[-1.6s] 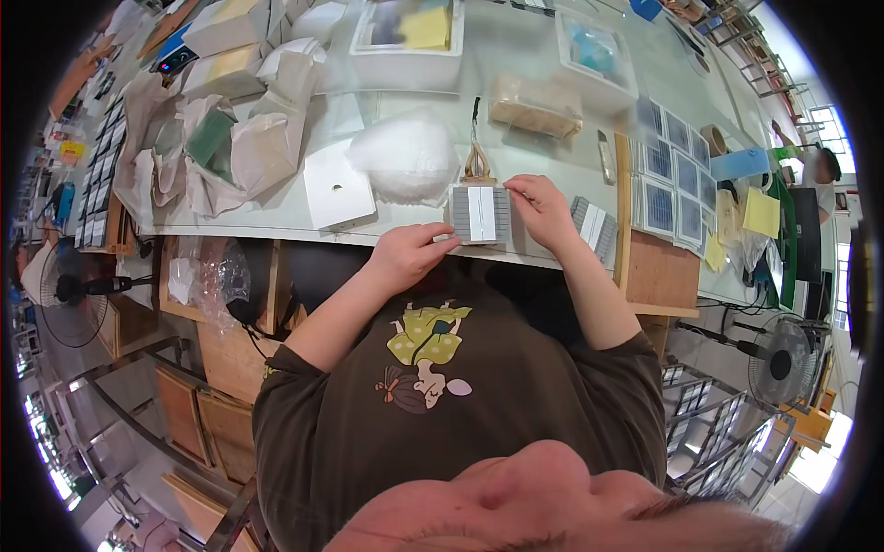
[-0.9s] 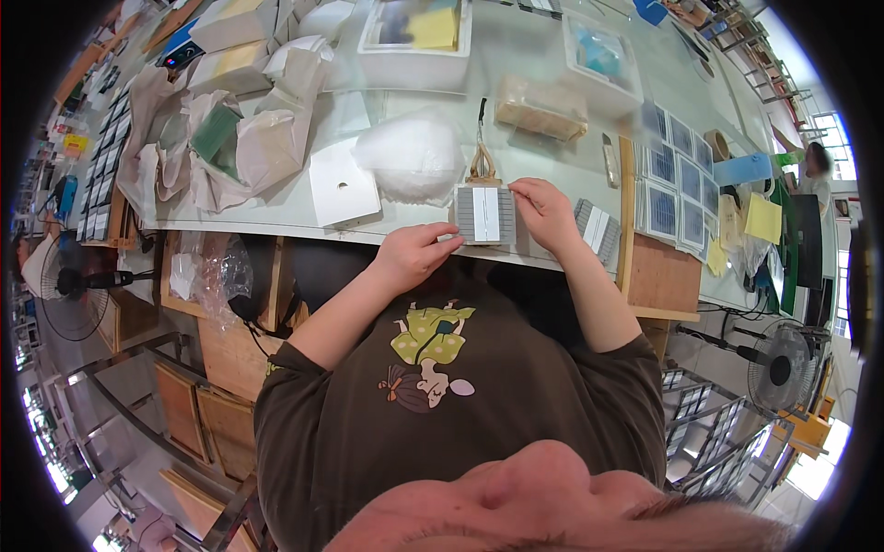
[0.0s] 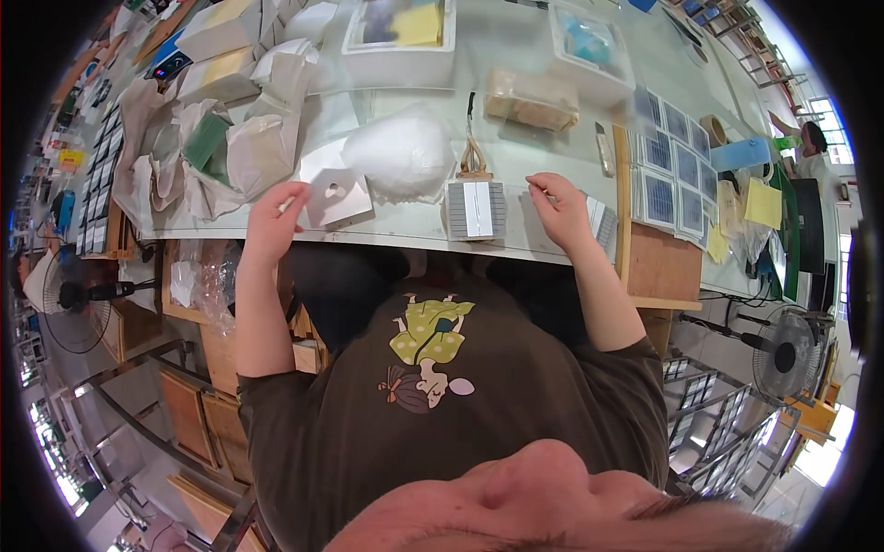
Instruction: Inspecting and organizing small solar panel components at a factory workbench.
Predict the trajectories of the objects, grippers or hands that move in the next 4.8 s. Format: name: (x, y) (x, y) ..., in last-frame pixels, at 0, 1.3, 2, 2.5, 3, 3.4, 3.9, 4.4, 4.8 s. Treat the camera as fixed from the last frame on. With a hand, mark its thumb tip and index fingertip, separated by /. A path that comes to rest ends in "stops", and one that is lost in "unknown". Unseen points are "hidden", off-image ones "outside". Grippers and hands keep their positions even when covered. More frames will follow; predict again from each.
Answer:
white square backing sheet with hole: (333, 192) (477, 208) (482, 215) hidden hidden hidden hidden hidden hidden
left hand: (309, 200)/(309, 187) (459, 220)/(439, 229) (445, 216)/(455, 203) (447, 191)/(432, 176) (443, 236)/(449, 246) (446, 242)/(453, 248) (447, 241)/(451, 246) (453, 233)/(440, 235) (442, 224)/(426, 225)
right hand: (534, 189)/(532, 180) (497, 224)/(507, 199) (521, 233)/(511, 219) (507, 228)/(514, 205) (502, 222)/(511, 203) (503, 224)/(511, 203) (502, 220)/(511, 212) (507, 217)/(515, 215) (501, 218)/(502, 215)

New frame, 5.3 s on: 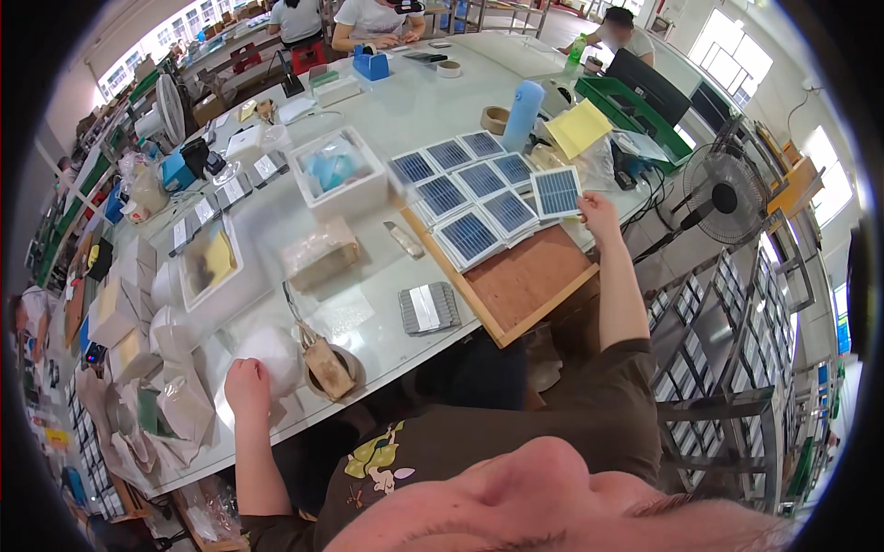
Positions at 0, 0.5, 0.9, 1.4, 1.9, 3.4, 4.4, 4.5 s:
small solar cell panel, blue front and grey back: (555, 192) (533, 208) (533, 208) (533, 208) (533, 208) hidden hidden hidden
clear square glass plate: hidden hidden hidden (330, 277) (343, 266) (330, 395) (348, 356) (353, 356)
translucent film sheet: hidden hidden (265, 358) (254, 371) (259, 383) (321, 394) (347, 354) (354, 353)
translucent film sheet: hidden hidden hidden hidden hidden (319, 396) (293, 387) (287, 385)
left hand: (259, 366)/(255, 368) (256, 370)/(254, 373) (247, 371)/(245, 372) (223, 393)/(229, 386) (227, 392)/(236, 378) (305, 391)/(306, 381) (273, 387)/(271, 380) (262, 382)/(260, 376)
right hand: (576, 197)/(576, 196) (555, 196)/(562, 193) (359, 289)/(346, 256) (352, 262)/(342, 253) (355, 244)/(352, 241) (327, 395)/(322, 383) (359, 335)/(348, 346) (366, 323)/(352, 334)

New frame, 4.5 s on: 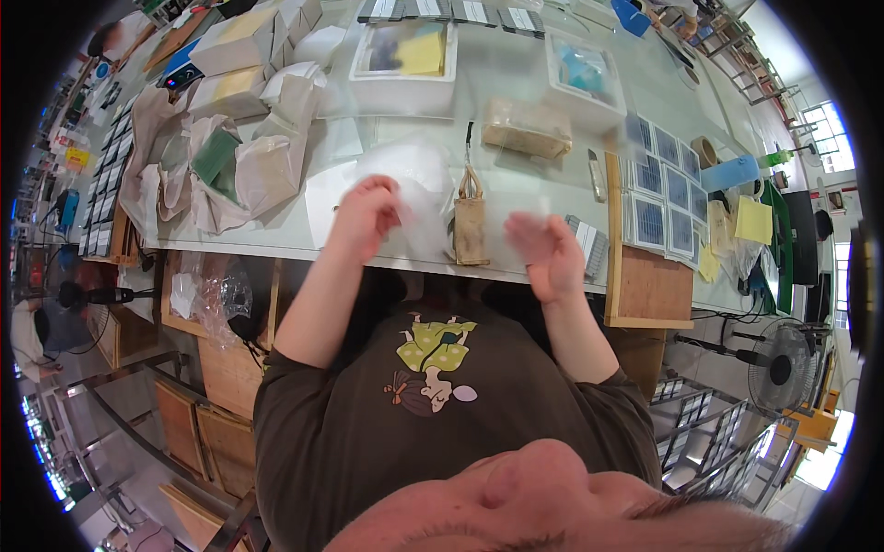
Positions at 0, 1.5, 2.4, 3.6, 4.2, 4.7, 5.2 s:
clear square glass plate: (512, 240) (473, 232) (473, 231) hidden hidden hidden hidden
translucent film sheet: (515, 237) (473, 231) (473, 231) hidden hidden hidden hidden
small solar cell panel, blue front and grey back: (587, 246) (587, 246) (580, 246) (474, 236) stops
left hand: (396, 197)/(397, 189) (457, 228)/(440, 232) (447, 266)/(453, 252) (441, 270)/(449, 261) unknown
right hand: (548, 222)/(528, 221) (497, 246)/(512, 220) (582, 250)/(595, 226) (476, 221)/(473, 206) (510, 216)/(503, 208) (514, 216)/(508, 207) (522, 219)/(517, 210)

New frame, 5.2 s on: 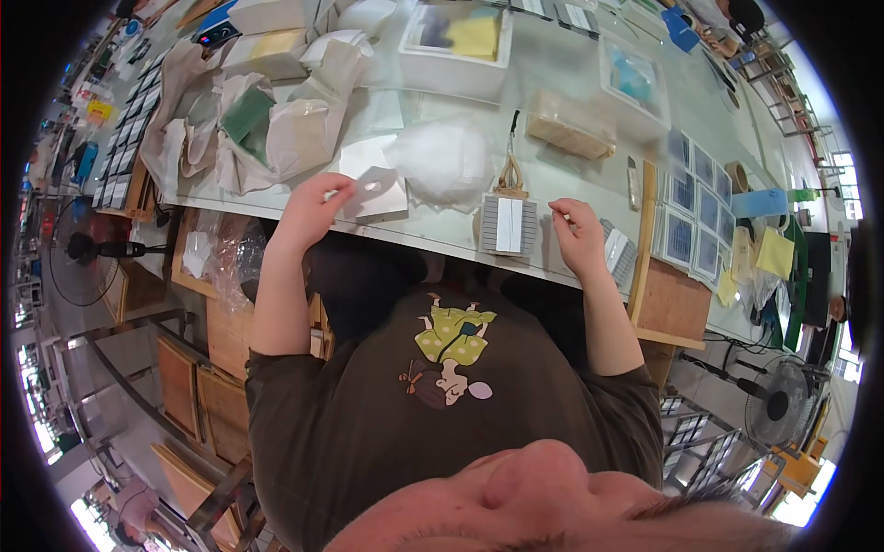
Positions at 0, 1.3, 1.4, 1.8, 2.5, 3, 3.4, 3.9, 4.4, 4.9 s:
small solar cell panel, blue front and grey back: (508, 225) hidden hidden hidden (500, 228) (502, 226) (501, 227) (497, 225) (688, 257) (716, 275)
white square backing sheet with hole: (370, 188) (508, 224) (507, 224) (508, 223) hidden hidden hidden hidden hidden hidden
left hand: (355, 197)/(353, 185) (491, 229)/(469, 236) (492, 230)/(469, 235) (477, 235)/(486, 224) (492, 208)/(473, 187) (473, 249)/(477, 260) (473, 251)/(473, 262) (472, 249)/(470, 266) (487, 257)/(482, 266) (471, 232)/(464, 232)
right hand: (557, 216)/(553, 206) (526, 240)/(535, 221) (525, 241)/(535, 222) (537, 257)/(528, 240) (527, 249)/(540, 227) (530, 242)/(538, 224) (529, 244)/(538, 227) (524, 239)/(525, 241) (700, 284)/(697, 282) (726, 281)/(726, 286)

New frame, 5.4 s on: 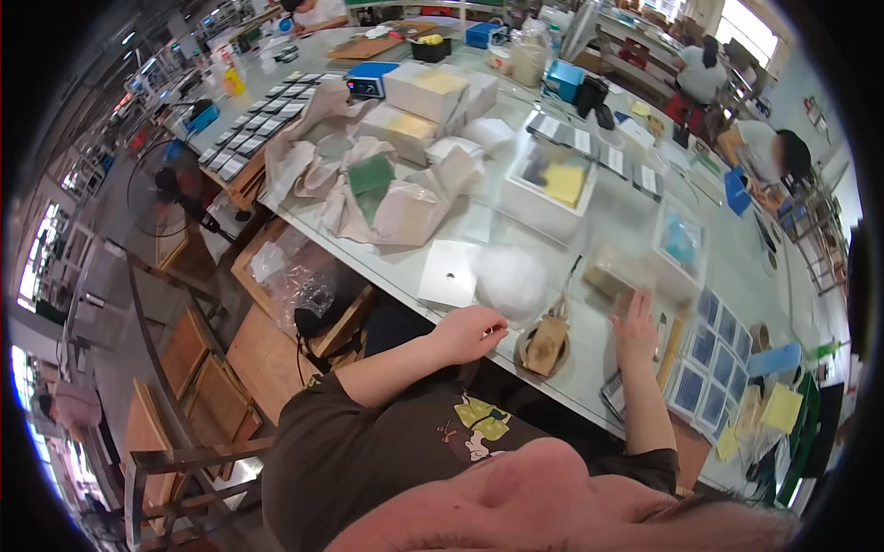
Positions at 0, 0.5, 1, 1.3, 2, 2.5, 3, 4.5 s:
clear square glass plate: (617, 299) (621, 306) (633, 310) (548, 355) (543, 344) stops
translucent film sheet: hidden hidden (514, 282) (514, 283) (537, 342) (544, 344) stops
left hand: (503, 334)/(498, 327) (490, 327)/(488, 322) (506, 289)/(504, 279) (502, 295)/(498, 282) (537, 313)/(540, 327) (531, 337)/(522, 327) (532, 339)/(524, 322) (508, 362)/(513, 355)
right hand: (619, 322)/(642, 293) (647, 312)/(654, 303) (663, 308)/(664, 303) (575, 359)/(580, 353) (562, 349)/(574, 334) (564, 349)/(583, 335) (564, 349)/(585, 332) (639, 379)/(645, 372)

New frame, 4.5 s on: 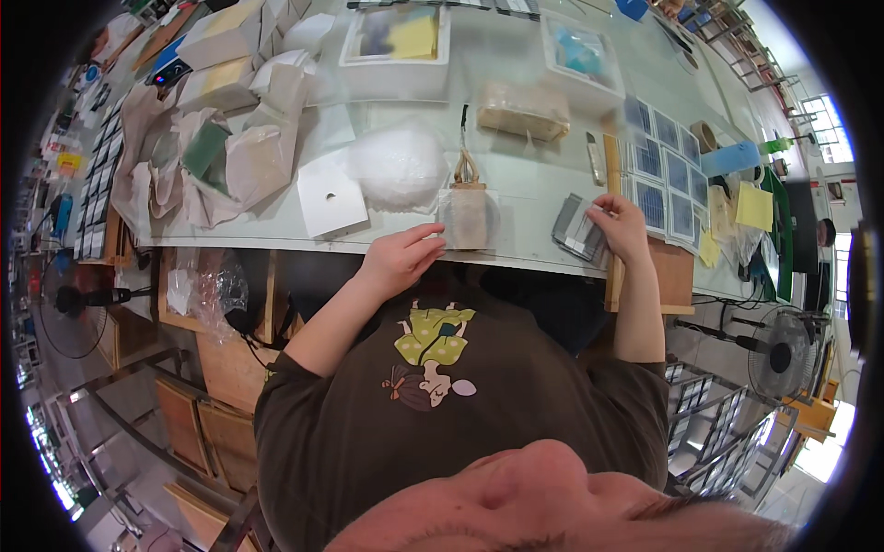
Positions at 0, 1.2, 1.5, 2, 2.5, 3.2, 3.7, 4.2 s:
small solar cell panel, blue front and grey back: (580, 225) (470, 220) (469, 219) (471, 219) (470, 216) (470, 216) hidden hidden
white square backing sheet with hole: (331, 195) (331, 195) (331, 195) (331, 195) (331, 195) (315, 194) (464, 196) (471, 219)
left hand: (438, 254)/(440, 245) (437, 255)/(447, 248) (436, 256)/(447, 249) (435, 256)/(448, 249) (390, 241)/(385, 226) (314, 205)/(311, 198) (436, 220)/(423, 202) (452, 235)/(435, 245)
right hand: (592, 213)/(595, 204) (474, 199)/(474, 189) (508, 191)/(506, 180) (506, 203)/(499, 192) (515, 200)/(508, 190) (518, 201)/(514, 193) (490, 214)/(488, 214) (493, 231)/(500, 213)

